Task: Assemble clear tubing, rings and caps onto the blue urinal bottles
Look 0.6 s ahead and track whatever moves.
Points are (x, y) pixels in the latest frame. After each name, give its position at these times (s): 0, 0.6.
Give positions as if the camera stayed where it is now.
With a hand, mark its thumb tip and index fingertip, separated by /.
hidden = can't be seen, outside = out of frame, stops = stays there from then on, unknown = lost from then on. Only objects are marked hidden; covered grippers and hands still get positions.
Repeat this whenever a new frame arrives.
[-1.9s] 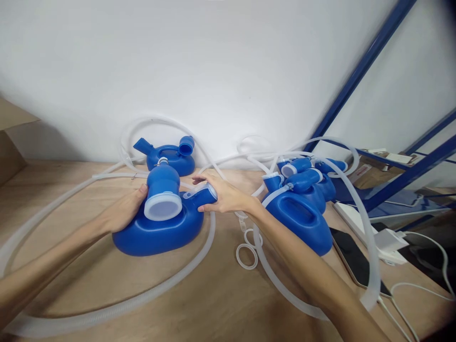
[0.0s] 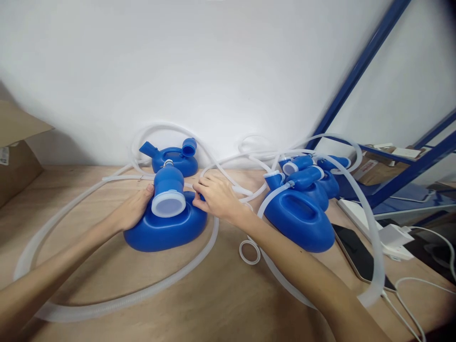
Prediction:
right hand: (196, 194)/(197, 195) (200, 194)/(196, 186)

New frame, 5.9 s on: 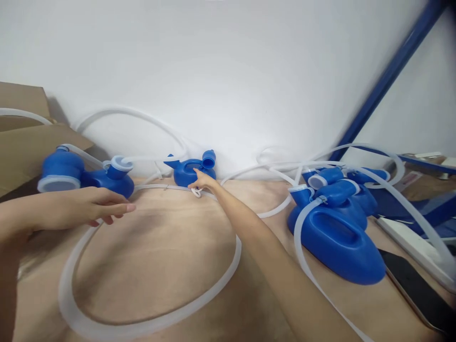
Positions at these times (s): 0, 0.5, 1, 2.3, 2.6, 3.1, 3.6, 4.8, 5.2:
blue urinal bottle with angled neck: (191, 173) (189, 176) (190, 174) (190, 218) (200, 229) (200, 229) (193, 221) (195, 219) (197, 218)
narrow blue receiver cup with hook: (209, 159) (210, 161) (206, 160) (213, 188) (214, 190) (217, 193) (215, 190) (217, 189) (219, 188)
white plastic ring: (197, 192) (211, 201) hidden (255, 186) (211, 203) (133, 190) (145, 198) (145, 200) (150, 202)
white plastic ring: (199, 192) (213, 201) hidden (251, 186) (223, 211) (227, 188) hidden hidden hidden
left hand: (123, 190)/(116, 185) (174, 182)/(170, 167) (176, 161)/(171, 161) (156, 210)/(157, 190) (208, 218)/(202, 193) (150, 189)/(142, 188) (154, 192)/(155, 187) (161, 198)/(161, 192) (164, 200)/(166, 188)
right hand: (187, 190)/(192, 168) (201, 201)/(201, 175) unknown

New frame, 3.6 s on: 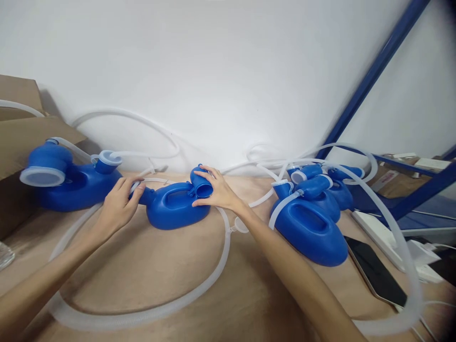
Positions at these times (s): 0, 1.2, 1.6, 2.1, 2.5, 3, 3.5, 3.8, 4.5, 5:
blue urinal bottle with angled neck: (177, 206) (179, 206) (182, 205) (184, 204) (188, 205) (204, 215) stops
narrow blue receiver cup with hook: (201, 181) (203, 181) (205, 181) (209, 182) (217, 189) (223, 190) (196, 174) (213, 184) (226, 182) (229, 190)
white plastic ring: (135, 188) (134, 189) (139, 191) hidden hidden hidden hidden hidden (154, 194) (154, 194)
white plastic ring: hidden hidden hidden hidden hidden (258, 194) (241, 175) (255, 187) (252, 180) (258, 185)
left hand: (143, 182)/(145, 179) (149, 188)/(151, 183) (153, 190)/(155, 180) (154, 187)/(156, 188) (160, 186)/(161, 187) (210, 201)/(214, 165) (198, 187)/(189, 159) (214, 194)/(205, 169) (226, 191)/(214, 175) (229, 202)/(215, 177)
right hand: (192, 204)/(193, 172) (200, 195)/(196, 174) (202, 193)/(199, 173) (206, 195)/(202, 174) (213, 202)/(209, 179) (230, 224)/(218, 172) (235, 177)/(232, 164) (248, 176)/(248, 174) (264, 150)/(241, 148) (274, 154)/(235, 155)

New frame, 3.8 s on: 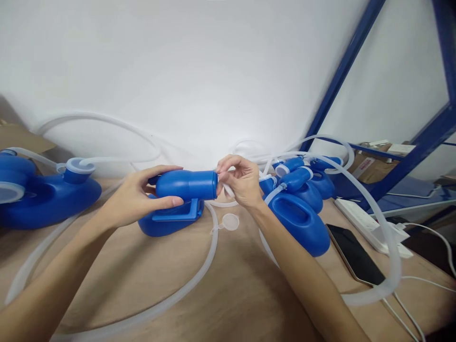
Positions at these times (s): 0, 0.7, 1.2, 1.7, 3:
narrow blue receiver cup with hook: (186, 185) (198, 182) (199, 191) (201, 195) (162, 163)
white plastic ring: (227, 185) (226, 178) (230, 182) (230, 187) (169, 145)
left hand: (187, 196)/(181, 171) (200, 192)/(191, 176) (204, 203)/(191, 178) (206, 210)/(196, 181) (170, 178)/(165, 154)
right hand: (215, 175)/(220, 172) (235, 146)/(214, 145) (241, 150)/(206, 154) (241, 152)/(198, 161) (178, 220)/(181, 186)

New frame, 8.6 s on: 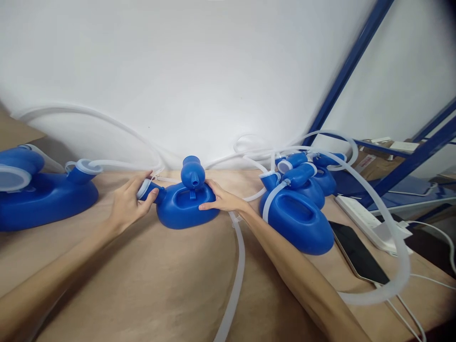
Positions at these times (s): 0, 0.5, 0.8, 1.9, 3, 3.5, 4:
blue urinal bottle with angled neck: (187, 206) (187, 206) (187, 206) (186, 205) (168, 205) stops
narrow blue receiver cup with hook: (192, 172) (192, 172) (192, 172) (192, 172) (171, 171) (161, 169) (163, 170)
long clear tube with cap and clip: (223, 331) (228, 334) (229, 333) (229, 339) (287, 325) (253, 314) (246, 310)
white plastic ring: (145, 189) hidden hidden hidden hidden hidden (105, 191)
left hand: (156, 187)/(153, 171) (166, 190)/(171, 178) (165, 188)/(167, 189) (161, 187)/(160, 183) (181, 166)/(175, 161) (168, 160)/(161, 161) (172, 159)/(175, 159)
right hand: (198, 209)/(196, 179) (197, 209)/(197, 179) (198, 209)/(197, 179) (221, 209)/(217, 188) (252, 167)/(245, 164) (313, 147)/(312, 138) (322, 155)/(318, 140)

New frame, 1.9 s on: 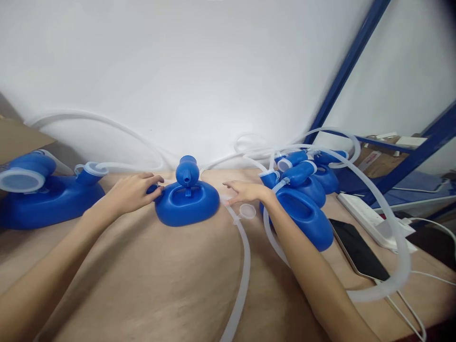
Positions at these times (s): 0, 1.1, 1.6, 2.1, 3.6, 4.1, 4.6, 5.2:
blue urinal bottle with angled neck: (187, 204) (168, 204) stops
narrow blue receiver cup with hook: (187, 171) (172, 172) (162, 170) (164, 171) (160, 164) (160, 164) (160, 164) (167, 171)
long clear tube with cap and clip: (229, 331) (282, 316) (250, 306) (242, 302) (252, 312) (252, 309) (253, 306) (243, 310)
left hand: (163, 187)/(163, 184) (181, 167)/(176, 162) (169, 162)/(163, 163) (173, 160)/(176, 160) (180, 172)/(186, 157) (197, 177)/(203, 146) unknown
right hand: (221, 208)/(218, 187) (250, 166)/(243, 164) (307, 146)/(307, 137) (314, 154)/(311, 139) (221, 171)/(208, 166) (200, 183)/(193, 177) (190, 190)/(189, 180) (189, 187)/(188, 181)

